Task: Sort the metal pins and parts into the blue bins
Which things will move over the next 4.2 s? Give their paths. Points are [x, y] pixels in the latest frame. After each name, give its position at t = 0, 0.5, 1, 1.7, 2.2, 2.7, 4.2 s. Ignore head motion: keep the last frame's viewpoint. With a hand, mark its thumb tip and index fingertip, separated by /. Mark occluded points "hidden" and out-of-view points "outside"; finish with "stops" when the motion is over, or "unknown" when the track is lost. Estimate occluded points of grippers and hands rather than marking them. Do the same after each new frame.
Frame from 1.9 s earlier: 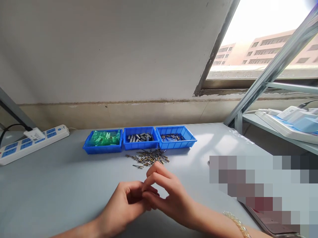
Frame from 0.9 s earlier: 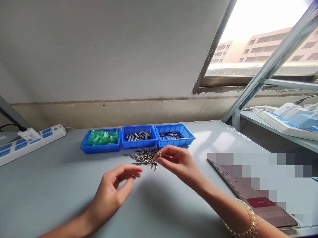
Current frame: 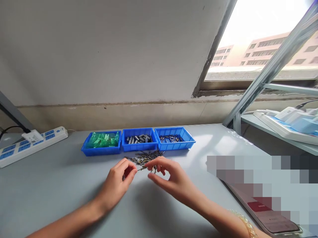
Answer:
small metal pin: [141, 169] [153, 169] [143, 179] [147, 180] [150, 180] [164, 141] hidden
small metal pin: [129, 158] [129, 158] [129, 158] [129, 158] [129, 158] [129, 158] [138, 173]
left hand: [137, 169]/[138, 177] [141, 179]/[140, 173] [143, 184]/[142, 181] [157, 202]/[154, 203] [141, 194]/[151, 190] [132, 180]/[141, 177] [131, 175]/[135, 179]
right hand: [150, 174]/[145, 170] [151, 171]/[143, 170] [147, 180]/[148, 186] [141, 195]/[137, 202] [144, 185]/[146, 186] [170, 143]/[163, 143] [150, 175]/[145, 172]

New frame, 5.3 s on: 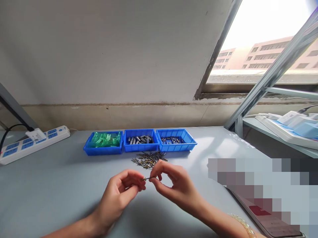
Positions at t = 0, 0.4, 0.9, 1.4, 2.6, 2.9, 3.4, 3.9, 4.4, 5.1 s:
small metal pin: [148, 178] [152, 184] [153, 165] [150, 172] [173, 137] hidden hidden hidden hidden hidden
small metal pin: hidden hidden hidden hidden hidden [135, 168] [145, 180] [148, 180] [153, 181] hidden
left hand: [143, 186]/[144, 181] [139, 193]/[151, 182] [136, 185]/[140, 162] [142, 196]/[149, 172] [130, 167]/[138, 155] [133, 167]/[140, 167] [144, 184]/[147, 187] [146, 185]/[146, 182] [142, 189]/[149, 182] [133, 171]/[142, 166]
right hand: [154, 179]/[153, 183] [144, 189]/[149, 186] [156, 168]/[151, 168] [155, 171]/[154, 175] [174, 140]/[169, 136] [168, 150]/[161, 147] [148, 179]/[146, 184] [152, 179]/[151, 183] [143, 189]/[148, 189] [172, 146]/[165, 142]

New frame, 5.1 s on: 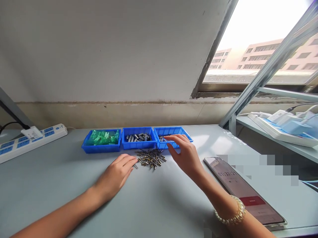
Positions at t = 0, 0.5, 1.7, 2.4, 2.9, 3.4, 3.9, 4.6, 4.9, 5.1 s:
small metal pin: [136, 166] [137, 168] [147, 180] hidden hidden hidden hidden hidden hidden hidden
small metal pin: hidden hidden [136, 165] [137, 167] [141, 174] [141, 174] [145, 174] [150, 174] [157, 155] [172, 134]
left hand: [131, 168]/[140, 163] [132, 168]/[139, 171] [142, 181]/[142, 177] [133, 167]/[138, 168] [142, 173]/[141, 180] [142, 177]/[140, 175] [151, 184]/[148, 187] [140, 184]/[148, 177] [135, 177]/[145, 170] [138, 179]/[146, 164]
right hand: [169, 143]/[162, 140] [148, 168]/[145, 166] [141, 183]/[144, 184] [172, 140]/[167, 135] [142, 178]/[140, 176] [144, 174]/[140, 177] [143, 181]/[138, 185] [144, 178]/[146, 179] [156, 155]/[155, 156] [174, 136]/[170, 134]

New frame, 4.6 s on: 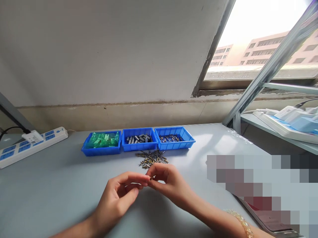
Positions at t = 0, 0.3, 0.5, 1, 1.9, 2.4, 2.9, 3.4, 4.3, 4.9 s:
small metal pin: [151, 178] [158, 157] [173, 135] hidden hidden hidden hidden hidden hidden hidden
small metal pin: hidden hidden hidden hidden [138, 171] [143, 181] [142, 179] [142, 178] [158, 145] hidden
small metal pin: hidden hidden hidden hidden hidden [135, 165] [135, 165] [135, 165] [135, 167] [138, 173]
left hand: [140, 189]/[149, 181] [135, 181]/[146, 173] [139, 183]/[146, 167] [137, 176]/[146, 168] [140, 178]/[143, 161] [144, 184]/[148, 178] [156, 198]/[152, 198] [136, 181]/[138, 171] [133, 176]/[141, 167] [132, 174]/[136, 179]
right hand: [144, 182]/[146, 183] [157, 157]/[156, 158] [175, 137]/[170, 135] [175, 139]/[168, 138] [145, 183]/[144, 186] [146, 179]/[145, 184] [141, 191]/[139, 198] [148, 178]/[148, 179] [163, 147]/[158, 147] [153, 167]/[148, 165]

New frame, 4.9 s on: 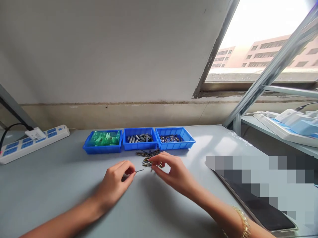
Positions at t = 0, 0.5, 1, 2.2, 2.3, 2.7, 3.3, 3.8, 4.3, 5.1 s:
small metal pin: [138, 171] [136, 191] [151, 178] hidden hidden hidden hidden hidden hidden hidden
small metal pin: hidden hidden hidden [165, 157] [164, 157] [160, 159] [143, 179] [144, 178] [146, 178] [159, 142]
left hand: [133, 172]/[136, 177] [156, 197]/[151, 196] [141, 188]/[148, 181] [137, 186]/[143, 184] [137, 186]/[144, 185] [138, 180]/[142, 176] [142, 181]/[140, 183] [152, 191]/[149, 195] [146, 184]/[145, 180] [141, 184]/[148, 180]
right hand: [154, 165]/[148, 163] [143, 190]/[141, 196] [145, 184]/[146, 183] [169, 158]/[165, 161] [168, 158]/[164, 161] [162, 160]/[160, 161] [142, 185]/[143, 181] [141, 185]/[140, 191] [149, 176]/[148, 181] [164, 144]/[159, 145]

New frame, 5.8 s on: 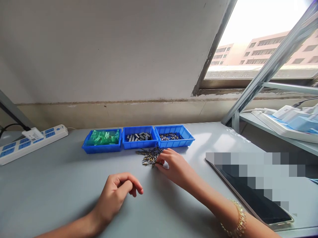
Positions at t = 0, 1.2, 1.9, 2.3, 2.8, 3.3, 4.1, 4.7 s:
small metal pin: [155, 163] hidden [150, 168] [168, 138] hidden hidden hidden hidden
small metal pin: hidden hidden hidden hidden [161, 159] [147, 170] [145, 183] hidden
left hand: [133, 185]/[142, 193] [154, 196]/[153, 199] [140, 186]/[147, 180] [141, 189]/[148, 181] [141, 189]/[147, 185] [143, 182]/[145, 175] [147, 187]/[143, 189] [156, 193]/[154, 193]
right hand: [159, 163]/[159, 169] [145, 188]/[146, 193] [150, 170]/[150, 171] [170, 142]/[165, 140] [164, 159]/[161, 164] [148, 173]/[149, 176] [145, 183]/[144, 185] [145, 185]/[149, 191]

